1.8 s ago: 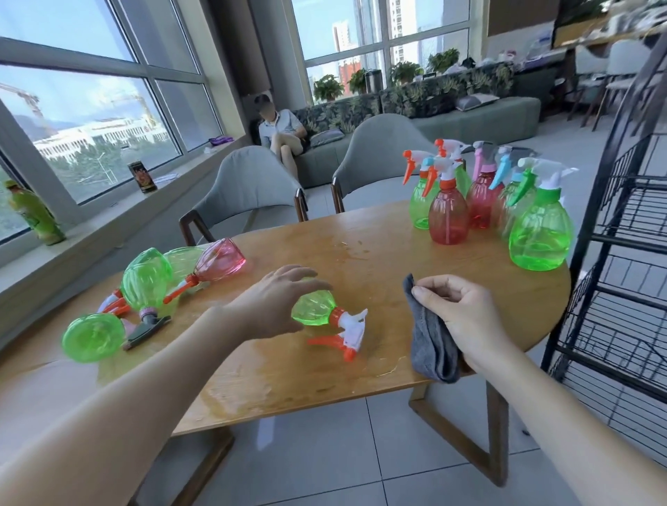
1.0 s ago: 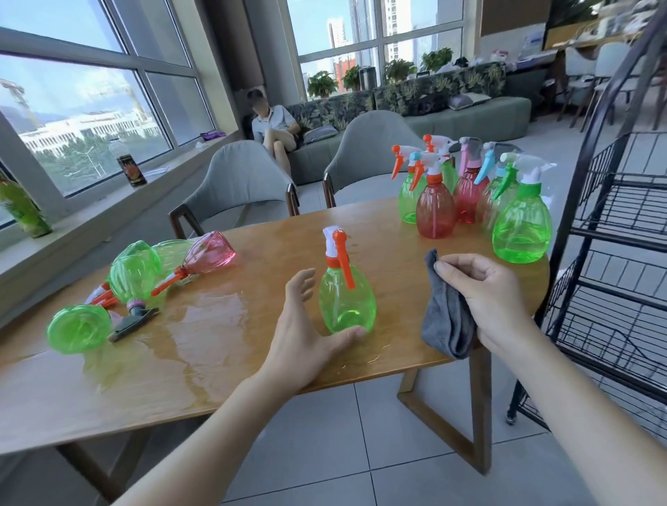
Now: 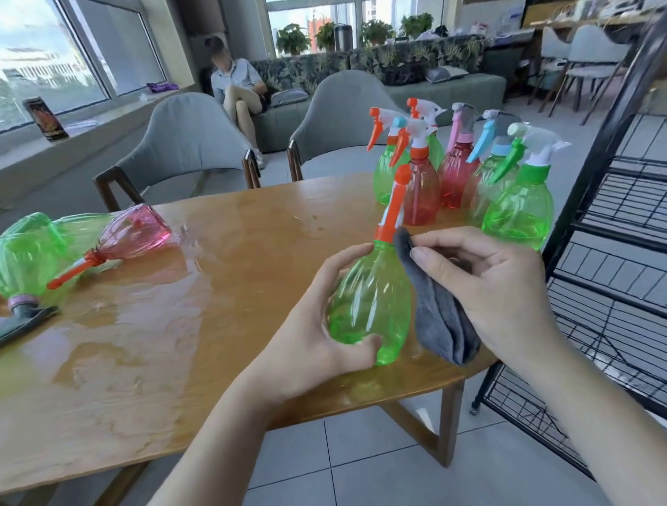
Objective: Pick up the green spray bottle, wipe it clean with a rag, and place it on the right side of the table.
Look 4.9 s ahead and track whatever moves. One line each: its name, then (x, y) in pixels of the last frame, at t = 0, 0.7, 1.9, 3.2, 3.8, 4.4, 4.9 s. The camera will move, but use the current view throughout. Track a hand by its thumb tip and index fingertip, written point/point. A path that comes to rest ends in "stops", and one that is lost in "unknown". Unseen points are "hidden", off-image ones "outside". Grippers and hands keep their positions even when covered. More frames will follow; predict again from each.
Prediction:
green spray bottle with orange trigger: (375, 290) (369, 290) (371, 283) (367, 287) (360, 283) (365, 299) (360, 298)
dark gray rag: (438, 308) (417, 336) (407, 366) (406, 354) (374, 317) (413, 329) (410, 335)
left hand: (367, 341)/(368, 254) (377, 330)/(368, 250) (358, 278)/(370, 245) (353, 273)/(367, 252) (344, 271)/(355, 246) (347, 291)/(361, 266) (344, 283)/(364, 259)
right hand: (418, 255)/(416, 241) (394, 287)/(385, 267) (379, 336)/(368, 326) (381, 315)/(373, 294) (371, 333)/(358, 322) (395, 274)/(391, 255) (391, 287)/(384, 267)

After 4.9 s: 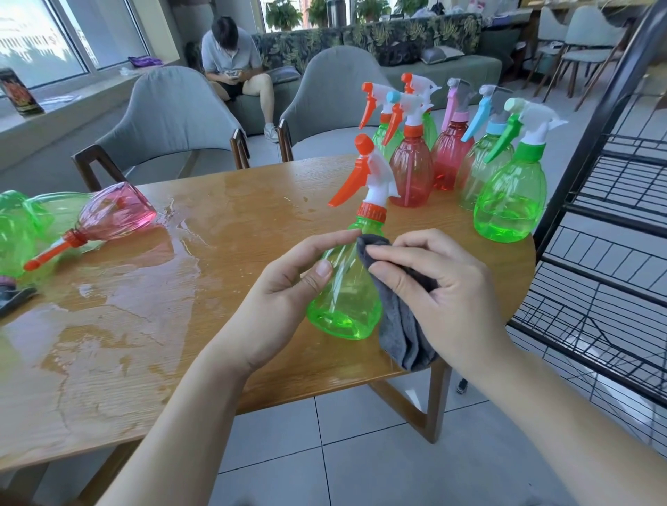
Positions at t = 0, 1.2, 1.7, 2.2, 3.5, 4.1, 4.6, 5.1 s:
green spray bottle with orange trigger: (350, 278) (344, 269) (342, 272) (333, 264) (347, 276) (341, 267) (336, 260) (332, 262)
dark gray rag: (400, 315) (386, 332) (387, 324) (372, 332) (395, 302) (383, 328) (357, 328) (371, 337)
left hand: (333, 262)/(354, 238) (334, 262)/(346, 233) (332, 265)/(349, 237) (323, 255)/(331, 229) (331, 267)/(346, 239) (326, 266)/(346, 234) (330, 251)/(335, 224) (323, 258)/(327, 228)
right hand: (382, 266)/(375, 246) (363, 287)/(358, 269) (371, 281)/(367, 260) (355, 298)/(350, 279) (380, 244)/(375, 230) (364, 282)/(362, 266) (340, 308)/(334, 298) (350, 309)/(343, 294)

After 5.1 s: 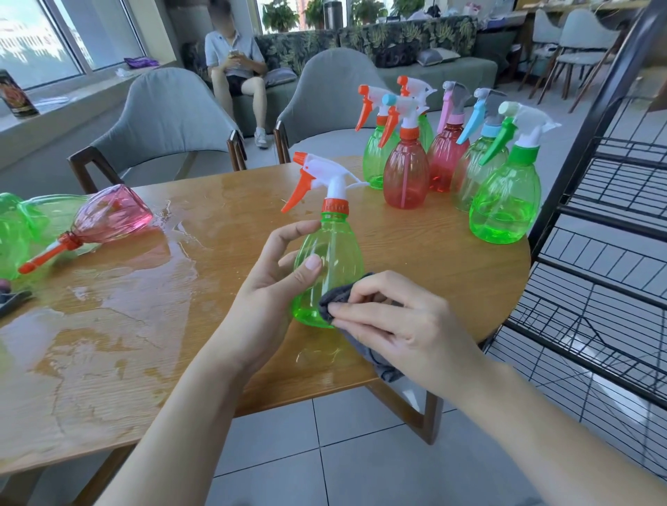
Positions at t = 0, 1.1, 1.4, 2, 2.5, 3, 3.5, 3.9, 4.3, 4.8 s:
green spray bottle with orange trigger: (328, 264) (335, 268) (346, 260) (353, 278) (351, 271) (344, 268) (334, 265) (341, 276) (331, 271) (329, 269)
dark gray rag: (367, 339) (378, 328) (366, 347) (396, 311) (396, 309) (390, 327) (376, 344) (385, 311) (380, 329) (373, 335)
left hand: (319, 260)/(323, 230) (327, 258)/(340, 240) (342, 253)/(349, 233) (341, 271)/(351, 247) (343, 264)/(353, 237) (341, 256)/(342, 230) (328, 257)/(323, 230) (335, 273)/(337, 242) (336, 270)/(326, 236) (319, 257)/(323, 235)
right hand: (346, 311)/(339, 297) (364, 280)/(360, 262) (351, 308)/(342, 295) (384, 251)/(378, 235) (385, 256)/(377, 239) (374, 279)/(369, 260) (360, 314)/(352, 299) (370, 254)/(366, 236) (365, 281)/(361, 262) (358, 292)/(355, 273)

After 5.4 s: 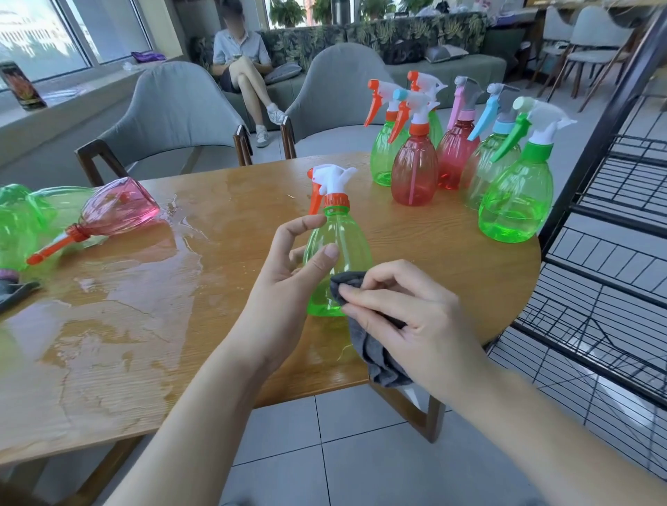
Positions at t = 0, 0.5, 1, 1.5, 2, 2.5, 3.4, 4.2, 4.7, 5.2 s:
green spray bottle with orange trigger: (337, 258) (331, 257) (349, 273) (346, 273) (343, 268) (333, 262) (344, 272) (333, 265) (350, 275) (342, 273)
dark gray rag: (372, 336) (382, 338) (395, 296) (395, 312) (387, 329) (381, 342) (390, 315) (378, 342) (396, 310) (388, 318)
left hand: (337, 247)/(331, 222) (322, 248)/(318, 228) (332, 265)/(342, 234) (327, 267)/(349, 240) (333, 252)/(342, 230) (329, 244)/(326, 225) (329, 256)/(350, 235) (327, 259)/(331, 228) (345, 275)/(354, 239) (333, 268)/(348, 238)
right hand: (354, 299)/(349, 284) (367, 300)/(362, 285) (387, 241)/(380, 228) (383, 257)/(376, 240) (369, 280)/(362, 264) (365, 310)/(354, 295) (381, 260)/(374, 245) (362, 304)/(354, 291) (391, 252)/(386, 238) (379, 264)/(375, 248)

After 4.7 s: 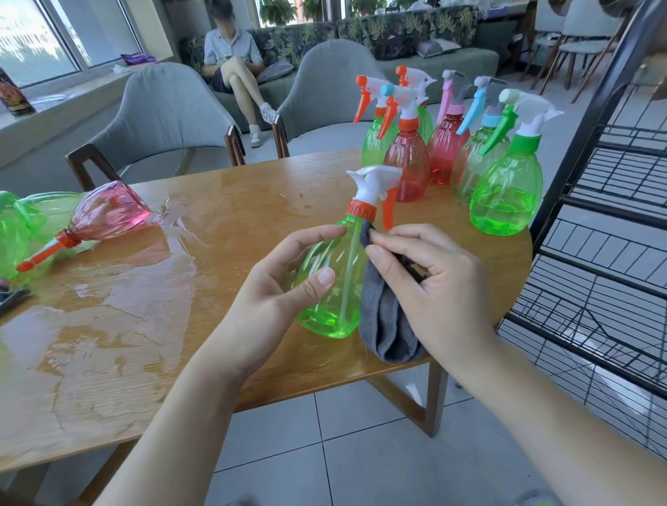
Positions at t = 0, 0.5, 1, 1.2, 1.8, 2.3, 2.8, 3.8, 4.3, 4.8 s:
green spray bottle with orange trigger: (339, 273) (331, 271) (327, 266) stops
dark gray rag: (386, 307) (378, 315) (370, 324) (351, 339) (374, 323) (377, 325) (370, 333) (369, 337) (368, 319) (370, 332)
left hand: (333, 273)/(342, 237) (322, 267)/(336, 236) (323, 257)/(338, 230) (323, 250)/(334, 226) (322, 261)/(331, 235) (308, 261)/(332, 240) (320, 257)/(325, 234) (315, 263)/(315, 234) (323, 267)/(331, 235) (337, 274)/(329, 235)
right hand: (379, 249)/(374, 234) (368, 261)/(363, 245) (355, 277)/(350, 260) (337, 303)/(329, 292) (360, 270)/(355, 254) (367, 273)/(365, 261) (360, 285)/(359, 276) (358, 293)/(352, 278) (367, 262)/(362, 244) (360, 283)/(352, 263)

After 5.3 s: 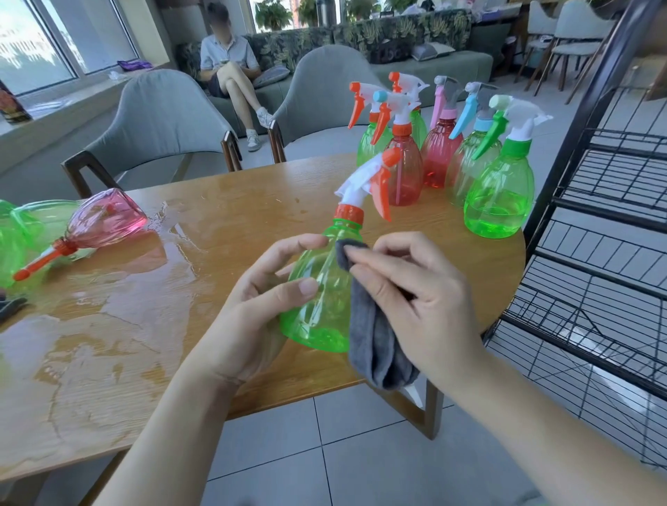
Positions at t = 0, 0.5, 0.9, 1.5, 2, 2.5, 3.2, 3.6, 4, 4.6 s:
green spray bottle with orange trigger: (328, 283) (325, 275) (329, 267) (339, 243) (323, 243) (329, 251) (346, 255) (371, 254) (375, 261) (364, 261)
dark gray rag: (375, 328) (377, 334) (395, 326) (367, 326) (384, 313) (388, 304) (422, 249) (425, 230) (415, 251) (426, 265)
left hand: (322, 287)/(328, 244) (318, 272)/(326, 231) (327, 258)/(331, 221) (324, 222)/(321, 218) (305, 223)/(301, 216) (323, 231)/(308, 217) (384, 284)/(342, 212) (392, 306)/(370, 227) (394, 313)/(385, 237) (385, 310)/(363, 236)
right hand: (365, 265)/(356, 245) (365, 279)/(356, 258) (374, 270)/(358, 254) (355, 278)/(350, 262) (382, 261)/(378, 252) (386, 251)/(386, 249) (420, 198)/(420, 181) (436, 175)/(436, 165) (414, 189)/(412, 179) (429, 210)/(427, 198)

